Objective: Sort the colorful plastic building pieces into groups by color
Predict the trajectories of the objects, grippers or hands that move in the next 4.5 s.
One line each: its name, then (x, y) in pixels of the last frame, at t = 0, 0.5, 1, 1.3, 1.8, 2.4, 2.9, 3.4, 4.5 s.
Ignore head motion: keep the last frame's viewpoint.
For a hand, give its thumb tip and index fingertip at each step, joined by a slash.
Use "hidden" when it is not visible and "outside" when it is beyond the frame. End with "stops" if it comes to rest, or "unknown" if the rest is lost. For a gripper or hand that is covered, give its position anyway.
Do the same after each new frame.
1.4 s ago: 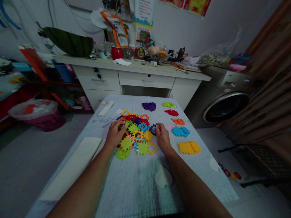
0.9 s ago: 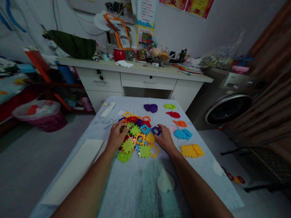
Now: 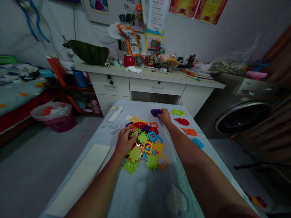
yellow frame piece: (134, 120) (134, 120) (132, 120) (138, 122) (143, 127) (161, 130) (168, 143) (199, 153) hidden
solid yellow square piece: (158, 147) (158, 147) (158, 147) (158, 147) (158, 147) (158, 147) (158, 147) (158, 147) (162, 152)
left hand: (136, 134)/(135, 132) (133, 131)/(133, 130) (132, 131)/(129, 126) (133, 132)/(131, 126) (130, 130)/(132, 128) (135, 133)/(134, 130) (135, 134)/(134, 130) stops
right hand: (160, 114)/(159, 111) (154, 124)/(149, 123) (135, 121)/(133, 122) (140, 122)/(139, 124) (147, 126)/(144, 127) (167, 130)/(163, 128) (169, 149)/(167, 140) (199, 157)/(196, 148) (161, 159)/(163, 149)

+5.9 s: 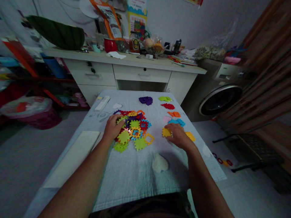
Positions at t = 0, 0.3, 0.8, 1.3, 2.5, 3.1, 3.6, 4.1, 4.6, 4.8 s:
solid yellow square piece: (167, 132) (174, 138) (174, 139) (174, 139) (174, 139) (174, 139) hidden hidden hidden hidden
yellow frame piece: (149, 139) (149, 139) (149, 139) (161, 134) hidden hidden hidden hidden hidden hidden
yellow frame piece: (136, 133) (136, 133) (136, 133) (136, 133) (135, 133) (137, 129) (166, 129) (178, 136) hidden hidden
right hand: (168, 136)/(164, 128) (177, 143)/(171, 134) (149, 146)/(146, 137) (164, 131)/(160, 131) (136, 135)/(136, 130) (136, 134)/(137, 126) (166, 134)/(163, 123) (178, 138)/(174, 127) (138, 130)/(137, 124) (143, 122)/(140, 122)

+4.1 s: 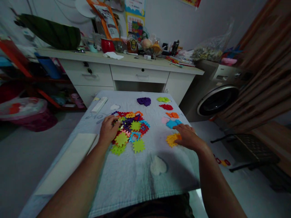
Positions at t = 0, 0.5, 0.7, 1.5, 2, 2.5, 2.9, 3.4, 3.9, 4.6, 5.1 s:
lime green square piece: (135, 126) (134, 126) (136, 122) (153, 117) (161, 97) (161, 98) hidden hidden hidden hidden hidden
purple frame piece: hidden hidden hidden (137, 118) (137, 118) (137, 118) (137, 118) (138, 118) (140, 110) (144, 100) hidden
right hand: (176, 140)/(173, 128) (136, 132)/(135, 126) (141, 124)/(137, 123) (153, 122)/(154, 115) (161, 99)/(163, 96) (162, 99)/(162, 96) (153, 107)/(152, 104) (139, 122)/(137, 114) (141, 113)/(141, 107) (147, 102)/(146, 98) (144, 104)/(142, 102)

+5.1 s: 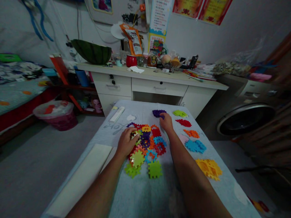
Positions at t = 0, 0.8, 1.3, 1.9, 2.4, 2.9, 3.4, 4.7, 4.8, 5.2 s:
yellow lattice piece: (146, 128) (150, 125) (157, 120) (192, 159) hidden hidden hidden hidden hidden hidden
red frame piece: (160, 148) (160, 148) (160, 148) (160, 148) (160, 148) (160, 149) (190, 124) hidden hidden hidden
blue lattice piece: (159, 141) (159, 141) (159, 141) (159, 141) (159, 141) (159, 141) (159, 141) (158, 141) (158, 141) (184, 139)
right hand: (161, 119)/(159, 115) (152, 130)/(151, 124) (161, 123)/(159, 119) (199, 164)/(193, 156) (181, 162)/(177, 151) (159, 155)/(158, 145) (187, 129)/(190, 124) (160, 148)/(155, 139) (159, 148)/(155, 138) (184, 145)/(182, 135)

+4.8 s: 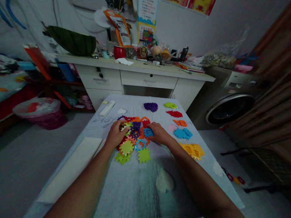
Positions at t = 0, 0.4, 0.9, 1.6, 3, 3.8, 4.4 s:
blue lattice piece: (148, 131) (173, 128) (178, 130) hidden hidden hidden hidden
blue frame piece: hidden (150, 132) (150, 132) (152, 133) (177, 131) hidden hidden
lime green square piece: (144, 156) (144, 156) (144, 156) (144, 156) (144, 156) (144, 153) (149, 142)
right hand: (148, 137)/(145, 129) (172, 133)/(170, 124) (178, 134)/(176, 125) (156, 137)/(152, 136) (179, 134)/(175, 128) (144, 163)/(142, 149) (150, 149)/(148, 137)

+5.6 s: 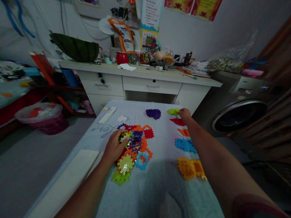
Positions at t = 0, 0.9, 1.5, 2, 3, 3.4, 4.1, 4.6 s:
solid red square piece: (149, 133) (149, 133) (157, 129) (180, 120) hidden hidden hidden hidden
orange frame piece: (147, 128) (147, 128) (147, 128) (147, 128) (150, 132) (158, 136) (180, 128) (184, 132)
right hand: (177, 113)/(179, 112) (157, 132)/(155, 128) (158, 134)/(157, 126) (180, 121)/(182, 119) (151, 135)/(151, 134) (159, 133)/(160, 129) (180, 132)/(178, 125) (182, 131)/(180, 125)

